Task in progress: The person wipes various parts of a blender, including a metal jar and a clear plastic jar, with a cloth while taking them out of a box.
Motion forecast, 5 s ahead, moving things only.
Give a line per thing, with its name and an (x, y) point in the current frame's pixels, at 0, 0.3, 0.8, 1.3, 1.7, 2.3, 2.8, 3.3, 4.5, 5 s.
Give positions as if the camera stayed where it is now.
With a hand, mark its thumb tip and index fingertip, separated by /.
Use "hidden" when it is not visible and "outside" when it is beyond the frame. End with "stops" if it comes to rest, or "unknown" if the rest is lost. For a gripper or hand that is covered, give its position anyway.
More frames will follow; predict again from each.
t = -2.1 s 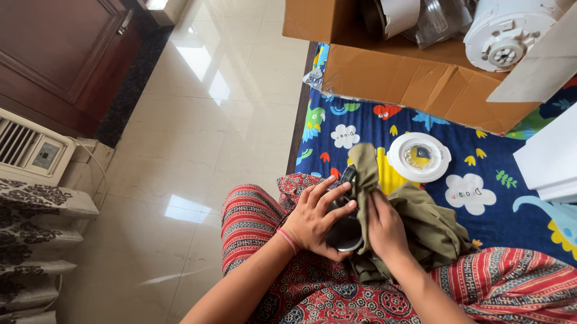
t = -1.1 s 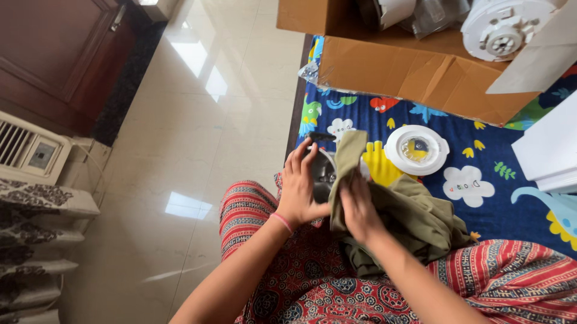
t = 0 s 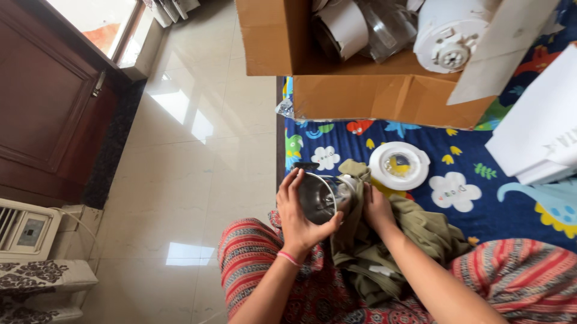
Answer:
stainless steel blender jar: (326, 197) (365, 194) (520, 184) (476, 189) stops
olive green cloth: (389, 234) (385, 250) (382, 230) (371, 239) (372, 223) (372, 223) (372, 223) (372, 223) (372, 223) (382, 247)
clear plastic blender jar: (386, 29) (386, 29) (386, 29) (386, 29) (386, 29) (386, 29) (367, 35) (362, 37) (338, 169) (334, 177)
left hand: (340, 213)/(300, 171) (398, 224)/(365, 162) (558, 231)/(554, 158) (417, 148)/(400, 113) (368, 170)/(364, 153) (324, 149)/(319, 134) (323, 148)/(318, 136) (327, 148)/(323, 134) (338, 198)/(296, 156) (342, 212)/(296, 158)
right hand: (366, 185)/(363, 191) (369, 202)/(357, 194) (378, 200)/(374, 194) (377, 208)/(387, 192) (380, 170)/(383, 154) (381, 58)/(390, 65) (381, 46)/(382, 50) (365, 20)/(363, 27) (419, 176)/(411, 178) (378, 231)/(382, 225)

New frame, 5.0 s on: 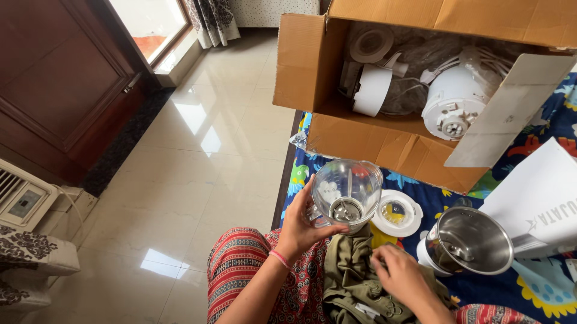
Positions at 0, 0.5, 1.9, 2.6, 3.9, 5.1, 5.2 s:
olive green cloth: (370, 286) (378, 279) (372, 271) (363, 249) (371, 268) (374, 264) (375, 272)
clear plastic blender jar: (346, 196) (347, 202) (348, 206) (328, 188) (324, 195) (342, 212) (342, 214)
left hand: (348, 230)/(315, 174) (342, 238)/(326, 179) (348, 260)/(364, 211) (334, 215)/(312, 176) (291, 177)/(299, 183) (305, 195)/(313, 187) (306, 197)/(313, 187)
right hand: (372, 262)/(377, 257) (417, 245)/(419, 247) (336, 233)/(327, 228) (326, 220)/(339, 204) (357, 223)/(367, 212) stops

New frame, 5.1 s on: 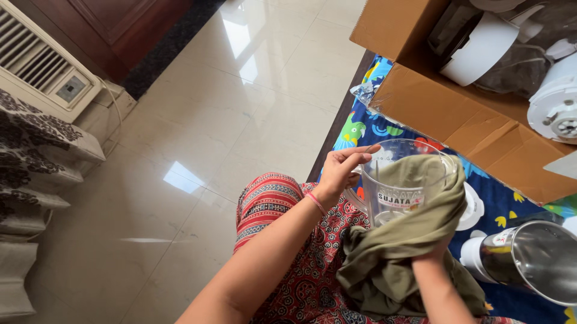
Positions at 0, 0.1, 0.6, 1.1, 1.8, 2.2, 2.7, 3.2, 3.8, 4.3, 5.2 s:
olive green cloth: (401, 243) (400, 251) (431, 250) (456, 278) (433, 259) (430, 275) (416, 255) (418, 252) (422, 261) (424, 260) (451, 260)
clear plastic blender jar: (402, 187) (402, 190) (412, 208) (426, 218) (434, 212) (425, 210) (413, 191) (402, 184) (411, 186) (420, 199) (421, 204)
left hand: (367, 158)/(378, 151) (368, 161)/(378, 151) (389, 172)/(400, 157) (434, 203)/(385, 179) (450, 238)/(431, 148) (441, 227)/(414, 139) (395, 229)/(413, 141) (400, 222)/(397, 142) (413, 229)/(413, 147) (414, 247)/(442, 166) (378, 223)/(459, 173)
right hand: (414, 201)/(424, 189) (411, 202)/(419, 192) (446, 218)/(447, 210) (460, 233)/(480, 220) (421, 227)/(436, 206) (384, 247)/(420, 224) (389, 245)/(407, 209) (383, 228)/(410, 202) (380, 235)/(402, 212) (400, 226)/(417, 206) (456, 218)/(471, 205)

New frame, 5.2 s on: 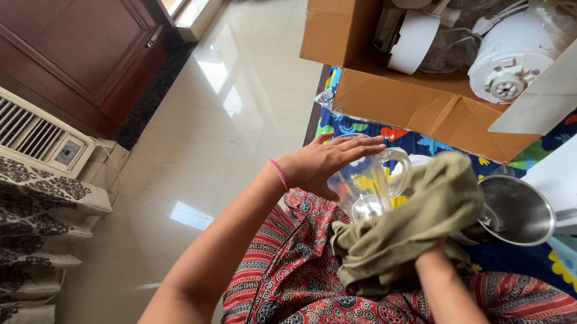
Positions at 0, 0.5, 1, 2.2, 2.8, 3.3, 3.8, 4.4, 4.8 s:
olive green cloth: (406, 225) (403, 223) (393, 224) (394, 240) (385, 244) (382, 248) (382, 248) (383, 252) (401, 202)
clear plastic blender jar: (362, 180) (369, 171) (369, 152) (385, 169) (367, 166) (367, 171) (368, 177) (364, 175) (362, 167)
left hand: (334, 205)/(383, 148) (345, 179)/(384, 155) (403, 172)/(396, 127) (389, 182)/(394, 118) (350, 159)/(367, 125) (343, 162)/(370, 143) (384, 182)/(364, 145) (369, 173)/(345, 142) (366, 170)/(342, 138)
right hand: (410, 190)/(421, 176) (416, 163)/(416, 164) (416, 174)/(408, 166) (408, 208)/(411, 193) (388, 234)/(385, 216) (378, 152)/(395, 151) (379, 144)/(390, 159) (374, 229)/(396, 238) (452, 169)/(450, 163)

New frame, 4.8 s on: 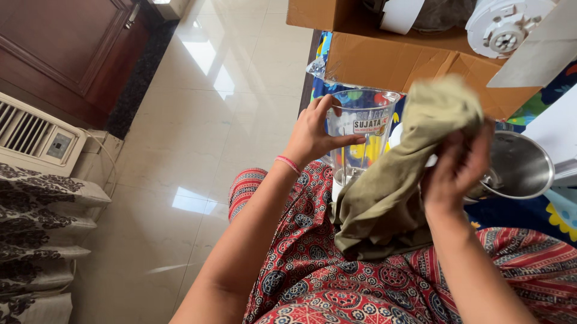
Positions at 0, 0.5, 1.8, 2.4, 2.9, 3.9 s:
olive green cloth: (401, 171) (367, 174) (368, 195) (369, 194) (362, 188) (379, 204)
clear plastic blender jar: (359, 140) (339, 130) (326, 129) (317, 119) (321, 116) (323, 129)
left hand: (363, 142)/(337, 111) (341, 135)/(329, 108) (318, 119)/(296, 99) (336, 148)/(297, 111) (334, 150)/(305, 112) (331, 150)/(301, 116)
right hand: (452, 133)/(449, 128) (345, 196)/(361, 166) (346, 182)/(350, 166) (359, 162)/(359, 149) (343, 163)/(350, 151) (373, 174)/(372, 164)

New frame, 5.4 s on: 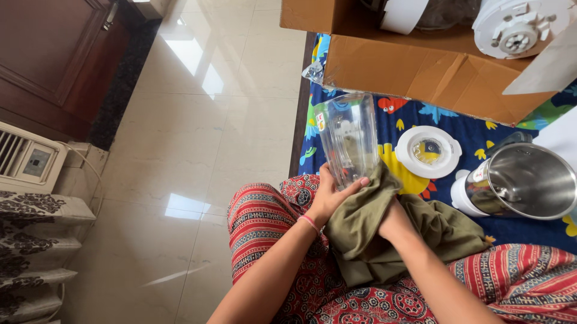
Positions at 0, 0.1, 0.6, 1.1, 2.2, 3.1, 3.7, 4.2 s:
olive green cloth: (379, 225) (379, 226) (384, 233) (405, 220) (438, 210) (400, 252) (397, 254) (400, 243)
clear plastic blender jar: (347, 144) (347, 145) (350, 149) (352, 148) (377, 169) (373, 193) (369, 191) (375, 185)
left hand: (365, 181)/(337, 161) (363, 181)/(336, 162) (341, 170)/(349, 160) (358, 207)/(346, 149) (373, 219)/(342, 142) (356, 229)/(383, 178) (357, 223)/(373, 170) (356, 213)/(359, 155)
right hand: (362, 201)/(364, 184) (364, 204)/(370, 189) (371, 198)/(369, 187) (411, 186)/(408, 171) (420, 164)/(419, 146) (353, 212)/(348, 192) (344, 198)/(342, 180) (371, 196)/(350, 189)

